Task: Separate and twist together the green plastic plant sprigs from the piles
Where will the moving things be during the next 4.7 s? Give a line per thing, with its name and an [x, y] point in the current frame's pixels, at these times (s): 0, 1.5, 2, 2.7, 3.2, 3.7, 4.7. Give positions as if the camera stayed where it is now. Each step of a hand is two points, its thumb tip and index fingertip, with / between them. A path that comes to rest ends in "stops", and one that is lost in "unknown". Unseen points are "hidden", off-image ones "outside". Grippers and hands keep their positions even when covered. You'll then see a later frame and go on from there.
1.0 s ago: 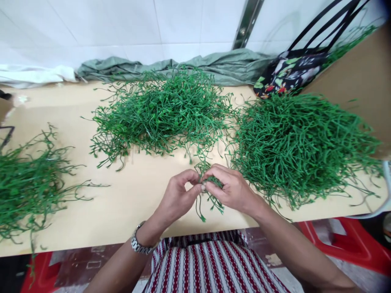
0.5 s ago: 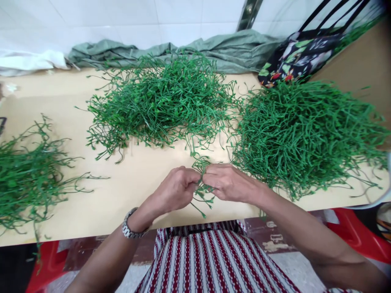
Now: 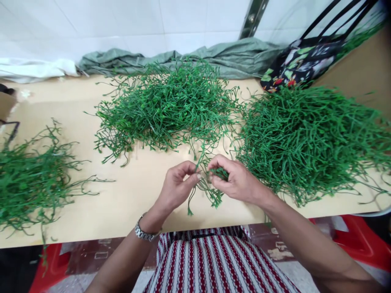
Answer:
branched green plastic sprig: [202, 175] [205, 181] [203, 181] [205, 183] [199, 175] [207, 170] [207, 160]
small bunch of green plastic stems: [219, 174] [217, 180] [217, 182] [214, 191] [213, 176] [213, 179] [218, 171]
left hand: [201, 176]/[197, 178] [202, 180]/[204, 185] [205, 182]/[200, 184] [196, 191]/[196, 196] [204, 174]/[201, 174] [205, 175]/[204, 182] [215, 165]/[207, 166]
right hand: [213, 178]/[209, 176] [209, 182]/[208, 185] [207, 184]/[211, 190] [222, 191]/[221, 197] [206, 176]/[201, 173] [219, 180]/[212, 186] [209, 176]/[208, 178]

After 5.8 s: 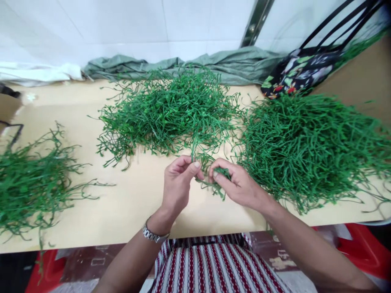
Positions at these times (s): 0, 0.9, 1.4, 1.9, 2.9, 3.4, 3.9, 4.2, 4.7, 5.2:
branched green plastic sprig: [200, 164] [217, 142] [216, 159] [212, 143] [209, 149] [202, 186] [198, 184] [203, 183] [197, 184] [196, 187]
small bunch of green plastic stems: [222, 174] [233, 163] [242, 186] [238, 178] hidden hidden hidden hidden hidden hidden
left hand: [202, 164]/[198, 168] [220, 150]/[217, 150] [225, 160]/[225, 159] [223, 149]/[214, 152] [190, 173]/[188, 174] [163, 200]/[165, 203] [150, 188]/[153, 173] [204, 191]/[215, 187] [200, 182]/[204, 188] [195, 182]/[201, 180]
right hand: [214, 178]/[208, 179] [222, 169]/[223, 172] [231, 169]/[222, 181] [223, 177]/[225, 187] unknown

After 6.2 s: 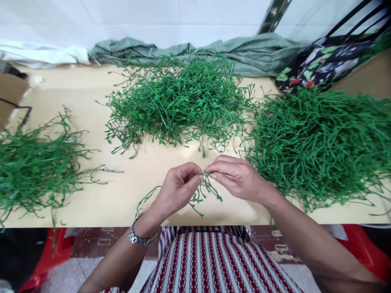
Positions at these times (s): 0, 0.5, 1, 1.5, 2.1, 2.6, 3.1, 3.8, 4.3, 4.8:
branched green plastic sprig: [199, 184] [205, 183] [211, 181] [213, 180] [215, 186] [214, 186] [210, 191] [211, 187] [209, 185] [208, 182]
small bunch of green plastic stems: hidden hidden [232, 163] [230, 173] [233, 188] [227, 185] [228, 196] [253, 199] [279, 203] [227, 173]
left hand: [203, 177]/[204, 181] [204, 179]/[209, 183] [218, 174]/[220, 175] [215, 176]/[218, 176] [213, 187]/[215, 197] [213, 188]/[213, 197] [208, 188]/[207, 198] [210, 191]/[205, 203] unknown
right hand: [214, 175]/[207, 175] [214, 173]/[208, 177] [227, 168]/[217, 162] [223, 176]/[217, 172] [231, 186]/[223, 190] [227, 184]/[224, 188] [228, 193]/[223, 198] [231, 194]/[224, 198] [273, 195]/[261, 202] [217, 177]/[212, 174]

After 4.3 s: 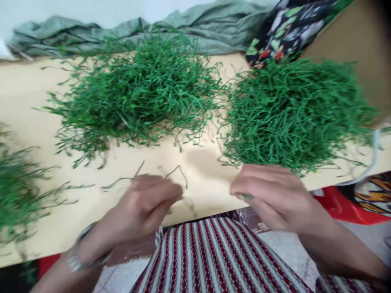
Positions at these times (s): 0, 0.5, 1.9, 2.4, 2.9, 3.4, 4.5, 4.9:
branched green plastic sprig: [184, 186] [181, 185] [179, 183] [177, 193] [177, 207] [174, 195] [179, 201] [173, 197]
small bunch of green plastic stems: [246, 196] [199, 171] [193, 180] [194, 181] [196, 180] [192, 176] [191, 197] [190, 183]
right hand: [240, 189]/[230, 198] [188, 177]/[184, 175] [187, 184]/[190, 190] [184, 188]/[192, 191] [186, 188]/[189, 195] [183, 178]/[181, 184] [196, 196]/[193, 204] [180, 191]/[178, 189]

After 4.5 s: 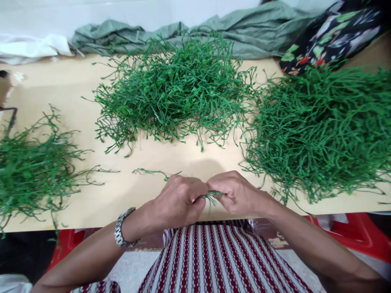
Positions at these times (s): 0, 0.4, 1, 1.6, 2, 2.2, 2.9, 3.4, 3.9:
branched green plastic sprig: [203, 195] [198, 190] [174, 186] [193, 169] [195, 170] [197, 171] [198, 180] [195, 183] [200, 176]
small bunch of green plastic stems: [214, 194] [215, 179] [240, 183] [216, 166] [213, 168] [215, 168] [212, 172] [221, 167] [218, 171]
left hand: [199, 196]/[196, 208] [203, 181]/[206, 187] [185, 174]/[186, 181] [198, 158]/[198, 151] [197, 166]/[196, 160] [201, 174]/[195, 169] [202, 179]/[198, 185] [206, 181]/[198, 181] [202, 173]/[201, 173]
right hand: [219, 194]/[217, 201] [205, 186]/[202, 184] [224, 188]/[226, 196] [201, 170]/[200, 166] [200, 171]/[202, 174] [201, 171]/[205, 174] [204, 179]/[203, 182] [207, 175]/[205, 178] [202, 175]/[203, 176]

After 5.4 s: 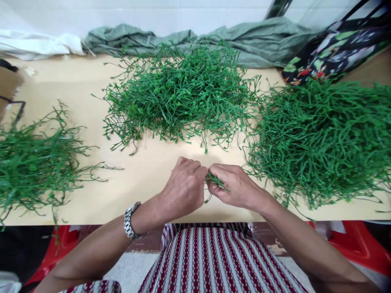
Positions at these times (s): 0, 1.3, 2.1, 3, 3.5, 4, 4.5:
branched green plastic sprig: [206, 181] [207, 187] [195, 163] [201, 170] [205, 173] [208, 186] [197, 167]
small bunch of green plastic stems: [216, 181] [216, 192] [249, 166] [223, 168] [223, 176] [218, 190] [228, 171]
left hand: [198, 180]/[202, 185] [202, 187]/[203, 197] [200, 159]/[194, 161] [213, 169]/[206, 169] [208, 179]/[207, 180] [202, 185]/[214, 193] [203, 172]/[200, 175]
right hand: [213, 182]/[216, 186] [225, 190]/[219, 196] [239, 162]/[236, 167] [206, 175]/[208, 175] [211, 180]/[211, 182] [229, 190]/[216, 192] [224, 172]/[219, 172]

